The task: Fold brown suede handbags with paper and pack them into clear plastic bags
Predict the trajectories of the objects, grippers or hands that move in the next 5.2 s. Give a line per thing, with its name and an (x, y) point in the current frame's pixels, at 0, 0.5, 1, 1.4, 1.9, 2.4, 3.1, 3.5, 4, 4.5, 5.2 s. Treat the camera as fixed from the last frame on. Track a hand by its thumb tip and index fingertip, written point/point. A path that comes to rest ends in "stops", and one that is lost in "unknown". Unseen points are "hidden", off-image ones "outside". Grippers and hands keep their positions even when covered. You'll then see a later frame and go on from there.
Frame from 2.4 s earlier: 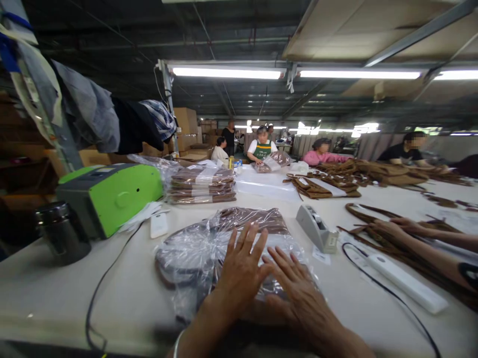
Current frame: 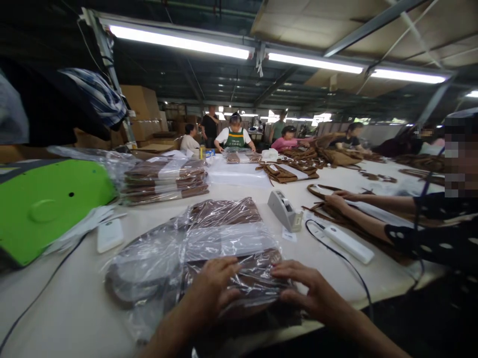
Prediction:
left hand: (232, 291)/(238, 265) (236, 327)/(254, 306) (259, 308)/(259, 274) (260, 323)/(259, 278) (286, 313)/(278, 271) (273, 285)/(274, 274) (280, 266)/(286, 262) (280, 276)/(286, 271) (294, 283)/(284, 273) (278, 273)/(281, 270) (270, 276)/(276, 268)
right hand: (280, 295)/(268, 272) (286, 331)/(271, 315) (278, 288)/(267, 268) (264, 257)/(263, 239) (286, 254)/(293, 264) (299, 272)/(298, 270) (289, 275)/(291, 271) (293, 277)/(288, 277) (283, 262)/(291, 272) (292, 288)/(293, 287) (289, 282)/(279, 263)

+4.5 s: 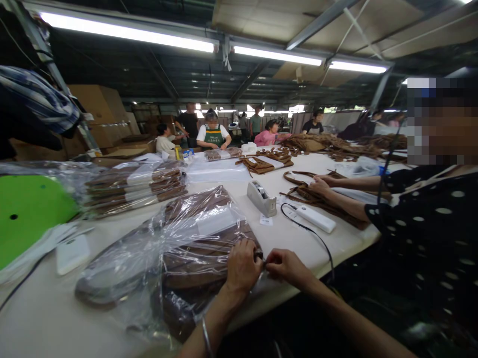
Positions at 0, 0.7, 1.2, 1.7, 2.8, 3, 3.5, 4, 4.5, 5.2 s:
brown suede handbags in clear plastic bag: (185, 253) (188, 251) (186, 250) (186, 253) (185, 252) (187, 251) (183, 253) (182, 250) (187, 245) (186, 243)
left hand: (253, 256)/(256, 253) (245, 260)/(250, 252) (248, 262)/(250, 252) (247, 259)/(249, 255) (256, 257)/(258, 257) (254, 261)/(255, 263) (247, 262)/(251, 254) (244, 253)/(249, 247) (238, 261)/(250, 253) (238, 260)/(249, 253)
right hand: (266, 267)/(268, 266) (262, 262)/(253, 247) (257, 255)/(257, 250) (260, 256)/(260, 254) (258, 248)/(264, 256) (252, 254)/(260, 256) (252, 253)/(257, 252) (249, 246)/(256, 244) (276, 195)/(277, 199) (274, 197)/(275, 194)

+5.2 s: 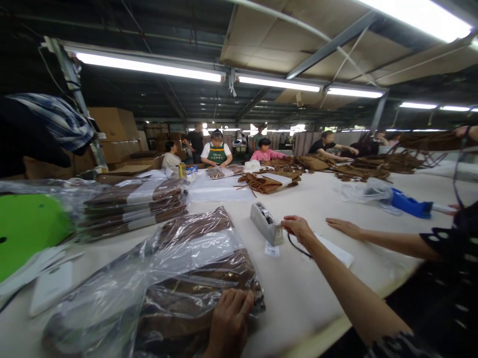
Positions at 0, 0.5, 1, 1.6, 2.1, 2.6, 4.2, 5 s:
brown suede handbags in clear plastic bag: (181, 280) (178, 287) (171, 291) (173, 291) (174, 289) (168, 293) (174, 297) (191, 290)
strip of clear tape: (281, 225) (281, 244) (252, 295) (253, 307) (250, 299) hidden hidden hidden
left hand: (241, 306)/(254, 297) (243, 303)/(252, 295) (251, 305)/(254, 307) (244, 302)/(251, 296) (236, 300)/(250, 290) (235, 298)/(241, 289) unknown
right hand: (280, 223)/(282, 220) (280, 245)/(284, 248) (253, 293)/(264, 297) (257, 314)/(268, 304) (253, 305)/(265, 298) (252, 300)/(238, 289) (241, 259)/(247, 266) (224, 345)/(222, 331)

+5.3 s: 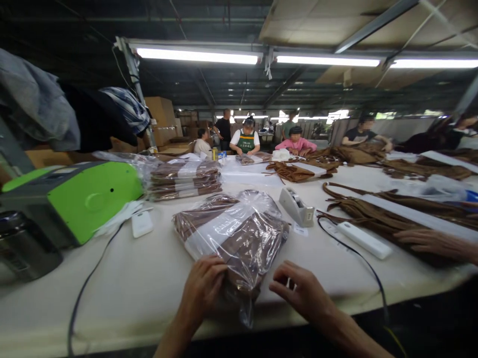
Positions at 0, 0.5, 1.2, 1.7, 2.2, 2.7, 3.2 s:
brown suede handbags in clear plastic bag: (230, 237) (233, 233) (233, 235) (234, 233) (233, 231) (233, 228) (235, 226)
left hand: (219, 270)/(225, 265) (233, 279)/(240, 277) (236, 294)/(241, 288) (238, 290)/(248, 282) (246, 284)/(259, 277) (252, 281)/(260, 275) (254, 273)/(260, 264)
right hand: (269, 286)/(273, 289) (247, 286)/(244, 287) (250, 285)/(244, 276) (257, 296)/(252, 275) (261, 285)/(254, 275) (260, 278)/(252, 268) (265, 272)/(255, 259)

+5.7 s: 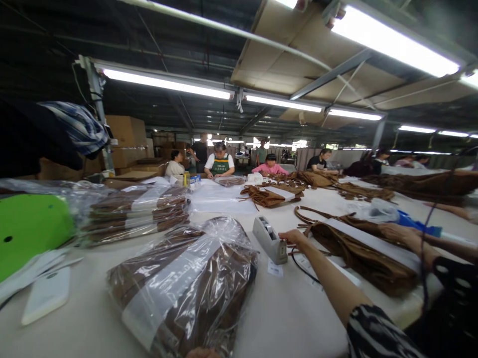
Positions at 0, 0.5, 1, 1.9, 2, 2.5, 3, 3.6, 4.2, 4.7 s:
brown suede handbags in clear plastic bag: hidden hidden (191, 280) (188, 284) (187, 284) (187, 282) (188, 281) (197, 299) (211, 307) (214, 308)
strip of clear tape: hidden hidden (291, 261) (231, 349) (232, 345) (232, 348) hidden hidden hidden hidden

